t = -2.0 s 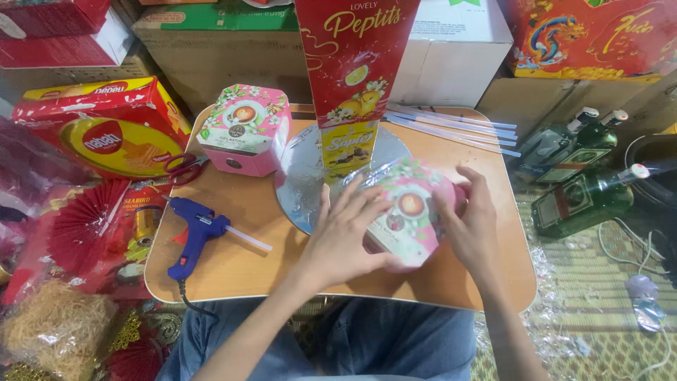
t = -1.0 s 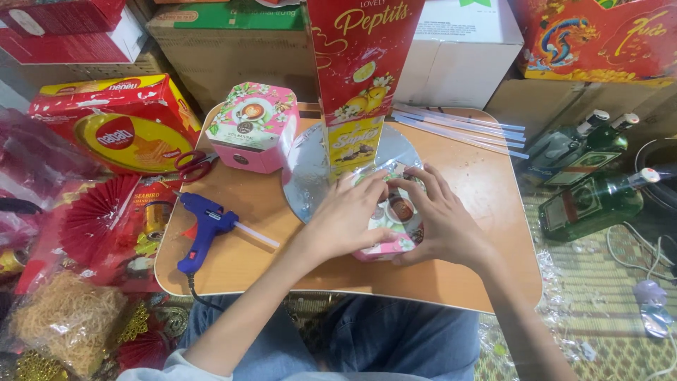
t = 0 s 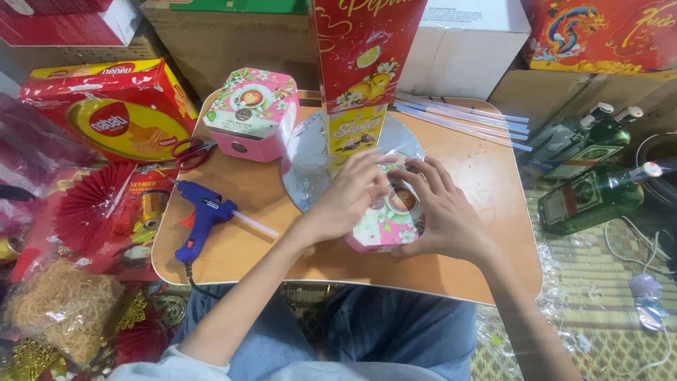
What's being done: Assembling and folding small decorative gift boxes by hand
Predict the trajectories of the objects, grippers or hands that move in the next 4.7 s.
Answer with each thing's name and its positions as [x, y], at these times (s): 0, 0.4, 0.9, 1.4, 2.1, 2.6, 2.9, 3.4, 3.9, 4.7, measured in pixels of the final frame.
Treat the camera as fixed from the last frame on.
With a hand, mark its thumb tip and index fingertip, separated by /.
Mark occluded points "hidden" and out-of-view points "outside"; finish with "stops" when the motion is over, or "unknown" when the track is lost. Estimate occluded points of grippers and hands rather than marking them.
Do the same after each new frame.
pink floral octagonal gift box: [389, 210] [397, 191] [395, 192] [401, 191] [378, 209] [386, 212] [396, 221] [384, 216] [381, 205] [373, 199]
left hand: [387, 185]/[383, 196] [258, 193]/[250, 162] [387, 222]/[383, 153] [400, 246]/[373, 162] [370, 238]/[406, 187] [367, 237]/[401, 173] [373, 247]/[414, 187] [368, 238]/[393, 182] [367, 233]/[406, 181] [382, 232]/[414, 224]
right hand: [389, 255]/[395, 172] [402, 232]/[416, 158] [398, 226]/[431, 162] [437, 204]/[453, 164] [455, 214]/[445, 211] [442, 215]/[439, 215] [474, 210]/[467, 216] [593, 195]/[613, 177] [437, 198]/[444, 159] [452, 196]/[436, 168]

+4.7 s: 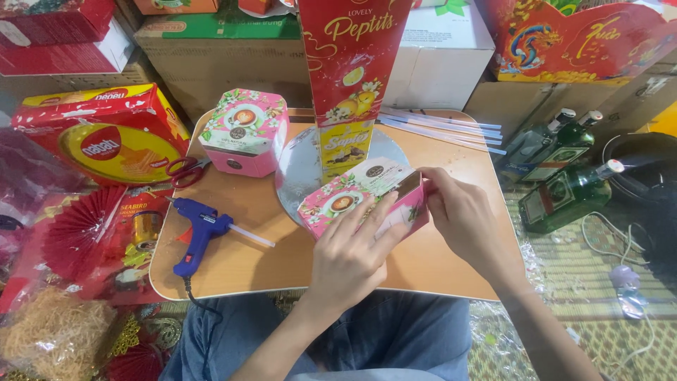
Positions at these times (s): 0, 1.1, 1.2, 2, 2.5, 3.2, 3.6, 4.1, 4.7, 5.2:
pink floral octagonal gift box: [365, 201] [375, 193] [375, 193] [382, 192] [381, 190] [383, 196] [380, 189] [385, 187] stops
left hand: [375, 231]/[404, 221] [396, 218]/[409, 215] [397, 218]/[411, 213] [404, 217]/[418, 212] [399, 216]/[413, 210] [400, 221]/[414, 214] [401, 212]/[411, 216] [400, 212]/[410, 217] [402, 209]/[409, 217] [406, 204]/[413, 211]
right hand: [437, 195]/[420, 170] [429, 178]/[433, 182] [427, 178]/[431, 183] [434, 173]/[438, 169] [436, 172]/[438, 171] [447, 177]/[437, 167] [430, 182]/[430, 169] [437, 182]/[441, 164] [458, 179]/[445, 169] [443, 168]/[445, 171]

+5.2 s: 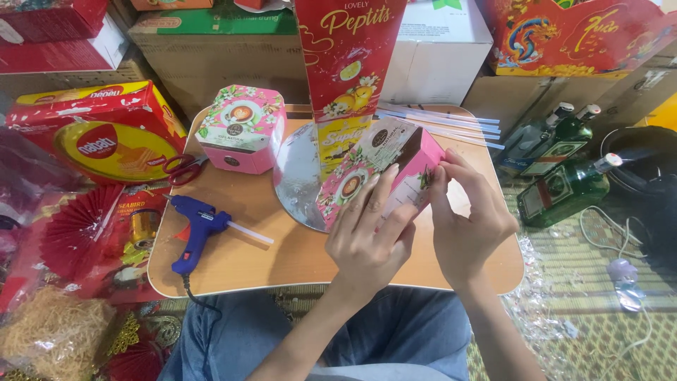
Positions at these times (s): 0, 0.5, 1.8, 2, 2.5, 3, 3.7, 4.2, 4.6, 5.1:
pink floral octagonal gift box: [383, 178] [381, 177] [382, 178] [381, 179] [379, 177] [403, 178] [389, 181] [395, 181] stops
left hand: [402, 199]/[409, 206] [394, 200]/[405, 207] [394, 202]/[405, 213] [393, 204]/[406, 214] [388, 209]/[390, 204] [407, 220]/[402, 217] [399, 216]/[403, 223] [406, 223]/[403, 219] [406, 227]/[405, 232] [406, 220]/[404, 224]
right hand: [440, 162]/[441, 165] [433, 161]/[441, 172] [433, 163]/[444, 173] [436, 162]/[443, 176] [517, 181]/[496, 186] [504, 182]/[510, 165] [443, 189]/[451, 187] [581, 174]/[593, 182] [447, 194]/[456, 182] [551, 196]/[553, 152]

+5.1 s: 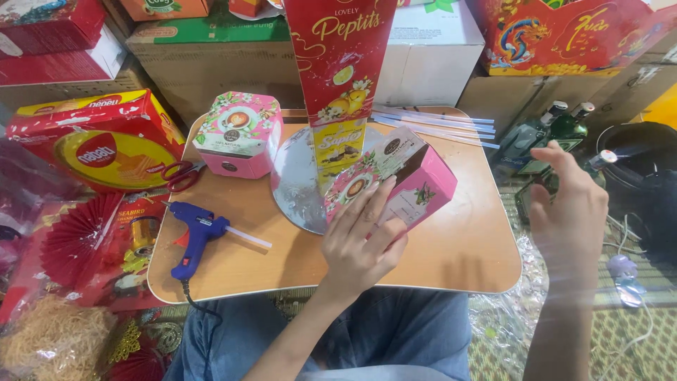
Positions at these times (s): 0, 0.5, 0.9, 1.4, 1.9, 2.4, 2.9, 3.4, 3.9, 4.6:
pink floral octagonal gift box: [391, 184] [377, 189] [376, 195] [374, 192] [373, 192] [371, 190] [370, 188] [370, 189] [368, 189] [355, 184]
left hand: [400, 222]/[396, 226] [400, 211]/[399, 226] [402, 217]/[400, 234] [400, 215]/[397, 230] [398, 217]/[395, 228] [398, 215]/[396, 227] [396, 224]/[391, 238] [393, 222]/[389, 235] [396, 223]/[391, 236] [362, 226]/[345, 231]
right hand: [541, 195]/[541, 151] [437, 174]/[436, 177] [433, 181]/[438, 184] [434, 184]/[435, 189] [435, 184]/[432, 184] [432, 170]/[430, 179] [439, 175]/[425, 191] [423, 183]/[428, 167] [445, 172]/[429, 182] [611, 200]/[614, 190]

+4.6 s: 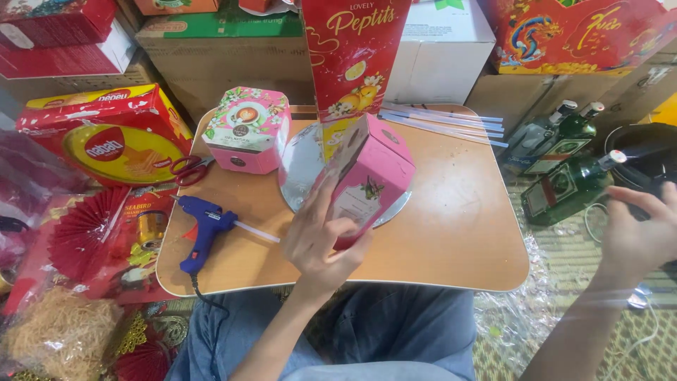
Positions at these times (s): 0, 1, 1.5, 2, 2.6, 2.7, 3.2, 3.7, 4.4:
pink floral octagonal gift box: [362, 180] [397, 254] [375, 254] [371, 255] [371, 256] [382, 243] [389, 211] [370, 193] [369, 197]
left hand: [368, 222]/[352, 227] [353, 242]/[371, 200] [343, 225]/[355, 184] [343, 229]/[354, 190] [342, 232]/[358, 190] [364, 217]/[367, 175] [424, 280]/[339, 193] [387, 228]/[354, 187] [382, 241]/[371, 192]
right hand: [616, 200]/[620, 190] [426, 245]/[420, 209] [388, 228]/[409, 225] [383, 230]/[399, 223] [379, 253]/[396, 219] [392, 229]/[407, 200] [440, 201]/[452, 201] [397, 192]/[399, 174] [412, 183]/[405, 202]

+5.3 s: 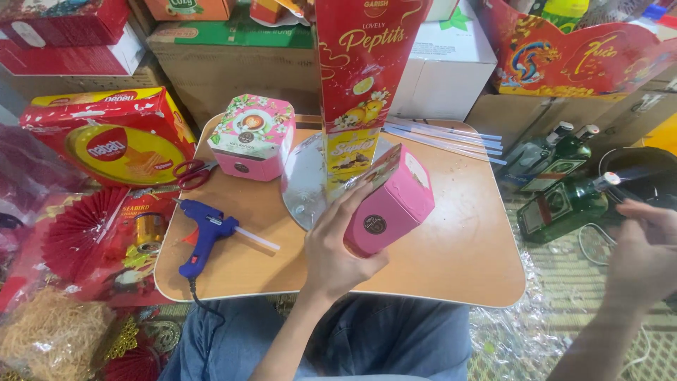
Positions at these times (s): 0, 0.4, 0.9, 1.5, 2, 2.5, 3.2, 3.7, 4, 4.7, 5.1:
pink floral octagonal gift box: [384, 199] [388, 198] [391, 206] [398, 208] [398, 207] [397, 204] [409, 206] [401, 202] stops
left hand: [382, 246]/[368, 185] [390, 244]/[381, 182] [395, 249]/[401, 191] [397, 251]/[410, 200] [393, 248]/[399, 186] [392, 250]/[384, 184] [402, 250]/[396, 185] [405, 254]/[417, 205] [408, 247]/[415, 197] stops
right hand: [634, 218]/[632, 207] [396, 218]/[409, 177] [405, 198]/[434, 226] [433, 197]/[433, 201] [492, 210]/[485, 211] [468, 219]/[475, 204] [476, 223]/[486, 193] [433, 212]/[445, 214] [429, 216]/[450, 213] [456, 219]/[454, 224] [430, 222]/[447, 216]

